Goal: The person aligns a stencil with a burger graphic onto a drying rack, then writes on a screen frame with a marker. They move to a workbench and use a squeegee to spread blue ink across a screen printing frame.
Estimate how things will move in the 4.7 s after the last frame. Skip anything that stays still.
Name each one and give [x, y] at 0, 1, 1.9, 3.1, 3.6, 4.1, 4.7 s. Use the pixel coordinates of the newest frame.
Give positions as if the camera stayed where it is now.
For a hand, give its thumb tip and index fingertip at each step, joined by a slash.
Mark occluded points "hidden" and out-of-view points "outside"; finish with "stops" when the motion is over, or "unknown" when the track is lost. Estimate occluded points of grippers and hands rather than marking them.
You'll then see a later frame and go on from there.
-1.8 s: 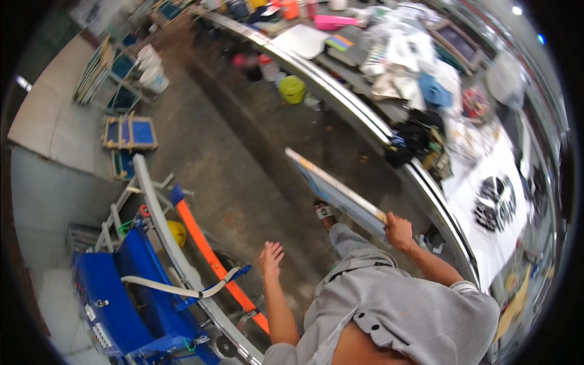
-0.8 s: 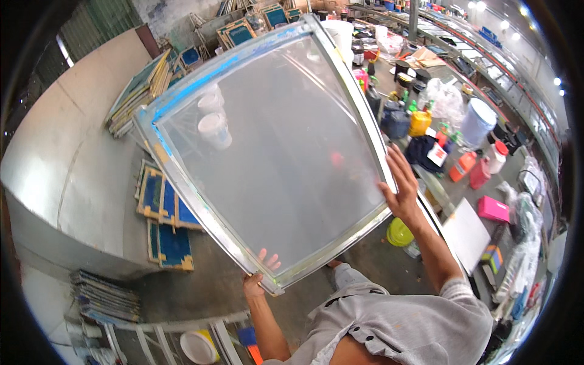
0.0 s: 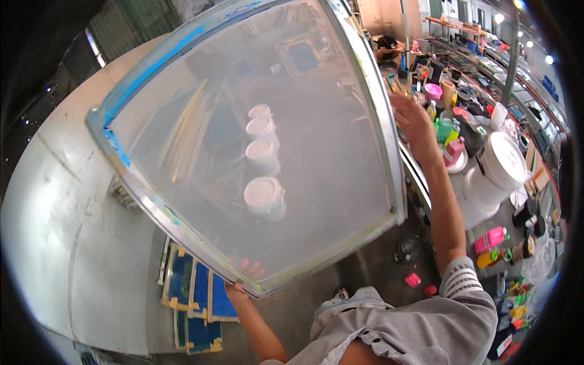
mesh screen printing frame: [260, 146] [270, 58] [245, 47] [218, 86] [207, 102] [194, 122] [167, 127]
left hand: [238, 286]/[233, 258] [246, 100]/[247, 100] [249, 54]/[243, 54] [224, 84]/[221, 86] [215, 97]/[212, 101] [200, 114]/[201, 117] [164, 127]/[164, 131]
right hand: [412, 102]/[390, 99] [304, 35]/[299, 41] [260, 67]/[255, 61] [245, 87]/[247, 88] [191, 79]/[187, 80] [169, 104]/[167, 106] [158, 123]/[159, 125]

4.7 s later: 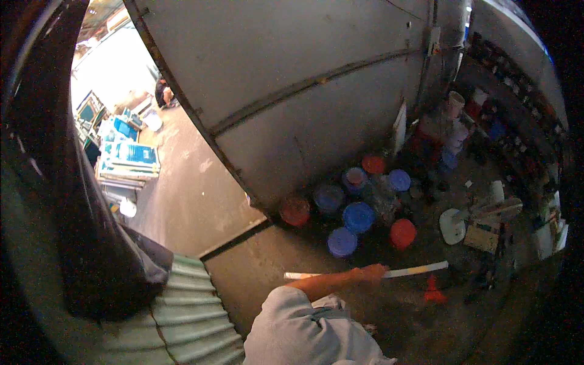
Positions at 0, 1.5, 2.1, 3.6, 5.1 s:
mesh screen printing frame: [370, 273] [418, 301] [416, 280] [459, 242] [465, 259]
left hand: [377, 281]/[385, 271] [421, 312]/[411, 307] [433, 290]/[418, 293] [470, 234]/[463, 235] [466, 270]/[460, 270]
right hand: [383, 306]/[385, 303] outside [446, 309]/[446, 309] [485, 205]/[485, 207] [485, 219]/[479, 217]

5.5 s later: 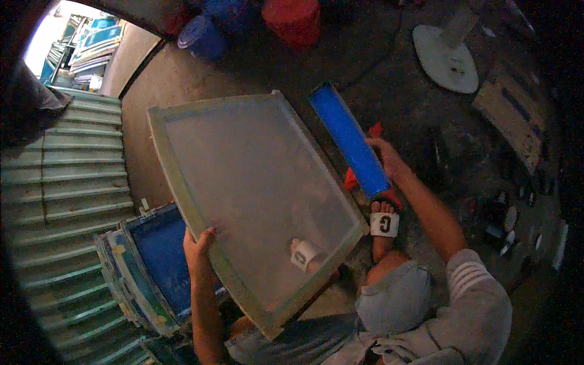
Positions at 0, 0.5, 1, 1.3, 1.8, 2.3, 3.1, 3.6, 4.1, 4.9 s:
blue ink scoop coater (squeegee): [349, 140] [327, 130] [313, 130] [312, 129] [311, 129] [310, 128] [309, 127] [308, 128] [308, 128] [303, 129]
left hand: [210, 229]/[202, 215] [208, 220]/[195, 204] [193, 217]/[176, 199] [197, 211]/[178, 193] [199, 207]/[180, 191] [200, 207]/[181, 189] [195, 205]/[183, 187] [194, 205]/[183, 188] [195, 206]/[183, 189] [199, 202]/[187, 185]
right hand: [371, 135]/[357, 137] [336, 122]/[332, 126] [312, 123]/[317, 120] [310, 122]/[315, 119] [308, 123]/[314, 120] [307, 123]/[315, 119] [305, 122]/[314, 117] [305, 122]/[314, 118] [304, 122]/[314, 118] [297, 124]/[308, 118]

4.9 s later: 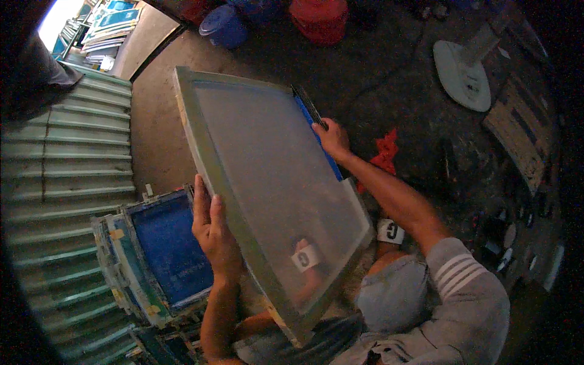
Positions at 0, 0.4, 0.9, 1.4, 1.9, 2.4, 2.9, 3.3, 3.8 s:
mesh screen printing frame: [272, 190] [275, 195] [281, 196] [285, 189] [287, 191] [284, 185] [270, 175] stops
blue ink scoop coater (squeegee): [318, 130] [305, 133] [281, 125] [258, 114] [264, 111] [304, 110] [340, 154] [338, 161] [337, 162]
left hand: [215, 196]/[201, 177] [223, 188]/[215, 167] [236, 173]/[226, 151] [241, 165]/[225, 145] [244, 164]/[230, 142] [226, 161]/[246, 160] [185, 158]/[209, 163] [185, 154]/[207, 160] [185, 153]/[206, 160]
right hand: [314, 124]/[324, 120] [297, 124]/[308, 119] [270, 110]/[283, 107] [242, 89]/[250, 93] [266, 80]/[256, 95] [319, 84]/[305, 97] [346, 145]/[342, 147] [342, 155]/[345, 151] [337, 156]/[342, 151]

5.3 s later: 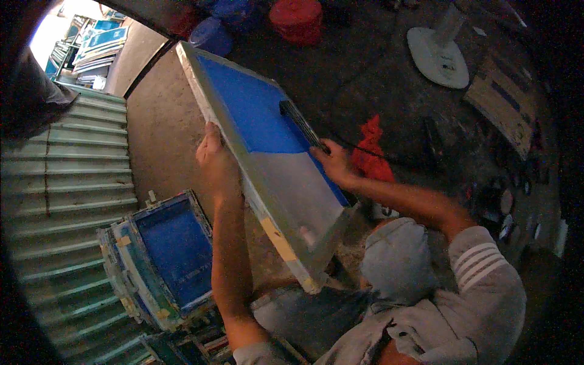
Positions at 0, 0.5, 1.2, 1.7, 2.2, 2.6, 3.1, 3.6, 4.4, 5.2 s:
mesh screen printing frame: [267, 155] [269, 156] [262, 162] [267, 158] [274, 154] [258, 168] [249, 128] [287, 161] [291, 148] [289, 145]
blue ink scoop coater (squeegee): [316, 152] [304, 148] [298, 152] [303, 157] [398, 119] [423, 140] [411, 143] [341, 135] [317, 131] [317, 131]
left hand: [210, 121]/[232, 128] [219, 111]/[243, 114] [221, 108]/[245, 115] [225, 103]/[245, 109] [204, 149]/[201, 122] [163, 155]/[176, 132] [198, 107]/[178, 116] [240, 144]/[225, 158] [253, 139]/[236, 113] [258, 135]/[240, 110]
right hand: [312, 148]/[318, 142] [297, 139]/[305, 133] [301, 123]/[292, 136] [310, 126]/[303, 143] [415, 106]/[396, 115] [438, 129]/[421, 134] [424, 133]/[408, 137] [350, 128]/[346, 131] [314, 127]/[322, 125] [313, 128]/[322, 127]

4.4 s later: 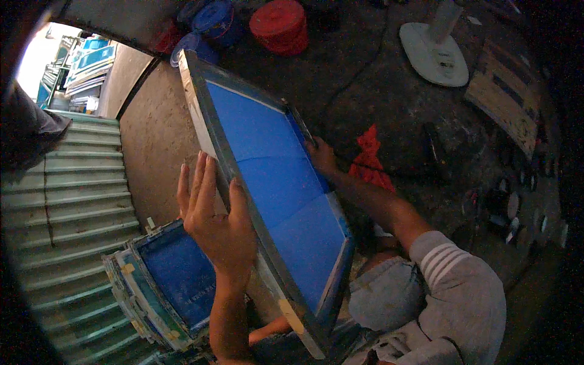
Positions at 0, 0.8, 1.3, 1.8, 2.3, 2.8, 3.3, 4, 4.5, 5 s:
blue ink scoop coater (squeegee): [309, 146] [310, 145] [308, 145] [311, 143] [309, 142] [300, 142] [271, 141] [245, 126] [247, 128] [254, 144]
right hand: [306, 143]/[315, 138] [305, 143]/[315, 141] [305, 141]/[314, 138] [308, 139]/[318, 136] [306, 137]/[315, 134] [292, 131]/[304, 126] [258, 121]/[270, 121] [231, 103]/[240, 109] [249, 104]/[238, 113] [257, 120]/[246, 132]

